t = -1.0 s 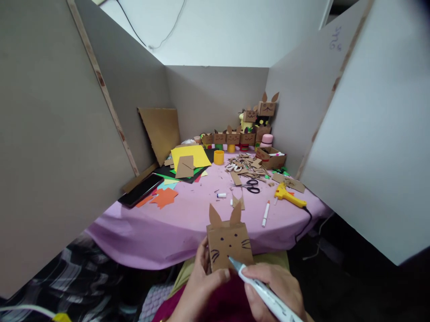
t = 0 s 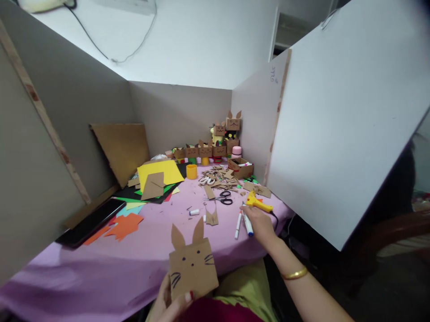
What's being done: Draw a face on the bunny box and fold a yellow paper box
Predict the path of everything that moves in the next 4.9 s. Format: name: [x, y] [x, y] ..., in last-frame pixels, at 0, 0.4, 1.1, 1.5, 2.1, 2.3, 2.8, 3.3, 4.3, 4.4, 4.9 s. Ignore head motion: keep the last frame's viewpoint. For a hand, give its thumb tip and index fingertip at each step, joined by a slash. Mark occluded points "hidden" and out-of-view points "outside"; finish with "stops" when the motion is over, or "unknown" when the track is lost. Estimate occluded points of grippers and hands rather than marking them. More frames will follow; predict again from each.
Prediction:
cardboard bunny box with whiskers: [193, 267] [194, 272] [197, 270] [198, 275] [202, 279] stops
thick white marker with blue end: [247, 223] [230, 222] stops
thin white marker with orange tip: [238, 225] [238, 225] [238, 228] [243, 223] outside outside outside outside stops
left hand: [190, 287]/[182, 260] [188, 295]/[181, 261] [190, 290]/[183, 261] [191, 297]/[183, 261] [200, 318]/[190, 266] [200, 321]/[188, 268] [202, 320]/[187, 268] stops
right hand: [247, 215]/[241, 210] [231, 218]/[232, 212] [244, 222]/[243, 218] [248, 222]/[245, 219] [207, 313]/[203, 321] [208, 315]/outside [207, 312]/[203, 320] stops

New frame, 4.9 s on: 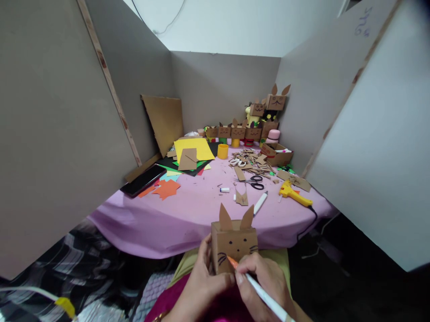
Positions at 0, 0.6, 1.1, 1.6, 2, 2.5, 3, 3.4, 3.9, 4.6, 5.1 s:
thin white marker with orange tip: [260, 290] [260, 290] [260, 291] [260, 290] [260, 290] [259, 290] [259, 291] [260, 290] [259, 291] [278, 289] [281, 293]
left hand: [236, 278]/[221, 233] [236, 277]/[221, 231] [236, 278]/[221, 234] [236, 277]/[221, 234] [234, 278]/[221, 234] [233, 279]/[222, 236] [235, 279]/[222, 235] [235, 278]/[223, 234] [234, 278]/[222, 235] [227, 271]/[217, 230] [229, 271]/[214, 229]
right hand: [243, 275]/[239, 278] [243, 275]/[240, 280] [243, 276]/[240, 280] [242, 275]/[239, 278] [243, 275]/[240, 279] [244, 278]/[240, 282] [244, 279]/[241, 282] [243, 278]/[240, 281] [242, 276]/[240, 282] [264, 277]/[261, 278] [264, 280]/[261, 283]

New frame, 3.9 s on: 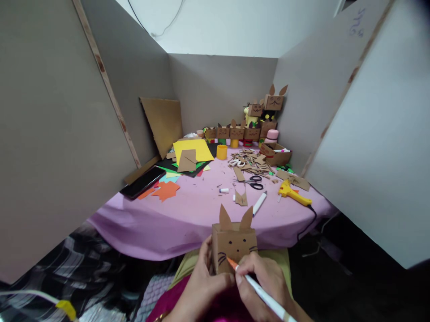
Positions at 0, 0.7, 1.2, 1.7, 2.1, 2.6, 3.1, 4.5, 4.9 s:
thin white marker with orange tip: [259, 291] [284, 290] [290, 292] [288, 291] [289, 291] [287, 290] [287, 289] [287, 288] [299, 285]
left hand: [235, 279]/[222, 236] [227, 272]/[217, 231] [229, 271]/[214, 230] [231, 272]/[215, 232] [230, 272]/[214, 231] [230, 273]/[215, 230] [231, 273]/[214, 229] [231, 273]/[214, 230] [228, 268]/[212, 229]
right hand: [242, 276]/[240, 282] [263, 276]/[261, 278] [264, 280]/[261, 282] [262, 277]/[259, 282] [262, 277]/[259, 280] [262, 275]/[258, 278] [262, 275]/[258, 279] [262, 274]/[258, 277] [269, 266]/[266, 265]

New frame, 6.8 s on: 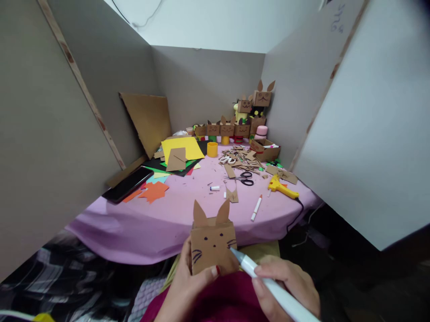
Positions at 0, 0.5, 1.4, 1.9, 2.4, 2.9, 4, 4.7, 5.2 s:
thick white marker with blue end: [277, 291] [276, 289] [278, 290] [278, 290] [281, 293] [280, 293] [275, 240] [251, 190] [251, 190]
thin white marker with orange tip: [257, 207] [257, 207] [257, 207] [257, 207] [257, 207] [257, 207] [257, 207] [257, 207] [270, 208]
right hand: [261, 279]/[259, 277] [260, 276]/[256, 275] [261, 277]/[257, 275] [260, 276]/[256, 274] [263, 278]/[259, 278] [260, 277]/[256, 278] [258, 224]/[257, 218] [254, 195]/[254, 189] [269, 207]/[262, 206]

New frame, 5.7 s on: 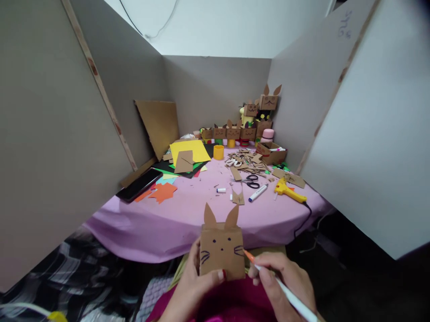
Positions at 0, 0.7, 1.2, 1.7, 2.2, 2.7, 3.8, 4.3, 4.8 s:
thin white marker with orange tip: [281, 287] [273, 283] [275, 284] [274, 284] [275, 283] [276, 285] [271, 283] stops
right hand: [262, 273]/[253, 270] [255, 272]/[249, 274] [256, 274]/[249, 275] [257, 275]/[250, 277] [257, 274]/[250, 276] [258, 277]/[252, 278] stops

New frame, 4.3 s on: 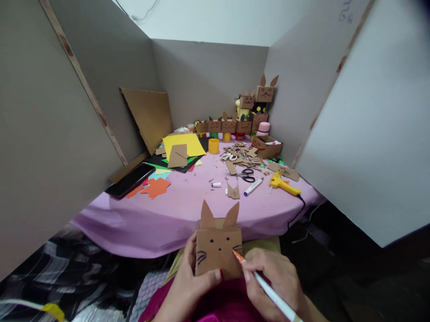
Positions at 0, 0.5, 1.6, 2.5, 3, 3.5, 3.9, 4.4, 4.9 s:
cardboard bunny box with whiskers: [220, 249] [219, 248] [219, 249] [219, 249] [217, 246] [209, 223] [204, 208] [198, 192] [198, 195]
thin white marker with orange tip: [266, 286] [267, 286] [266, 287] [268, 286] [277, 280] [266, 265] [248, 262] [234, 204] [226, 217]
right hand: [254, 267]/[246, 277] [254, 267]/[246, 275] [252, 269]/[246, 276] [253, 266]/[246, 274] [259, 264]/[256, 265] [247, 250]/[244, 249] [238, 255]/[232, 252] [222, 199]/[220, 205] [215, 209]/[213, 212]

